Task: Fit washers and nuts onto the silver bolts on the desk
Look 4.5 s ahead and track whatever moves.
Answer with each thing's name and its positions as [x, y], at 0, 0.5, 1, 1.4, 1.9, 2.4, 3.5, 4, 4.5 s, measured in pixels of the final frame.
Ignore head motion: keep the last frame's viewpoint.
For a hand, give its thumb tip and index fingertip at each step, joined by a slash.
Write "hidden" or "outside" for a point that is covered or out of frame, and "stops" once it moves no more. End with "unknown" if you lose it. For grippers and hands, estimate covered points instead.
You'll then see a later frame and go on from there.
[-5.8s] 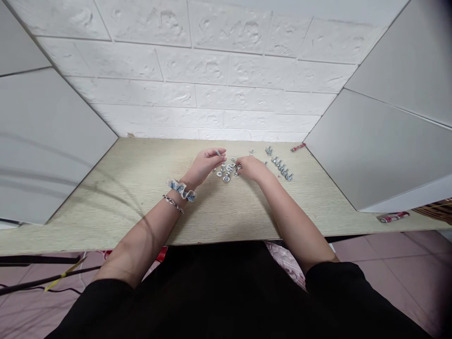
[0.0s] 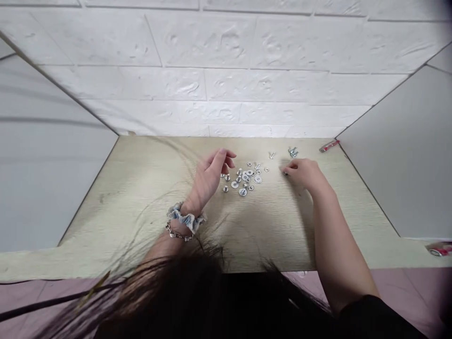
silver bolt: [285, 171] [250, 172] [242, 177] [245, 174] [245, 174] [243, 175] [252, 169] [255, 167] [252, 169]
left hand: [225, 148]/[235, 159] [240, 175]/[239, 164] [243, 180]/[245, 174] [243, 179]/[247, 171] [243, 178]/[247, 170] [245, 178]/[244, 170] [234, 162]/[239, 155] unknown
right hand: [284, 169]/[286, 173] [251, 164]/[254, 168] [243, 173]/[245, 174] [245, 172]/[244, 179] [245, 175]/[242, 176] [251, 179]/[244, 177] [256, 162]/[248, 172] [260, 161]/[250, 169] [255, 163]/[248, 173]

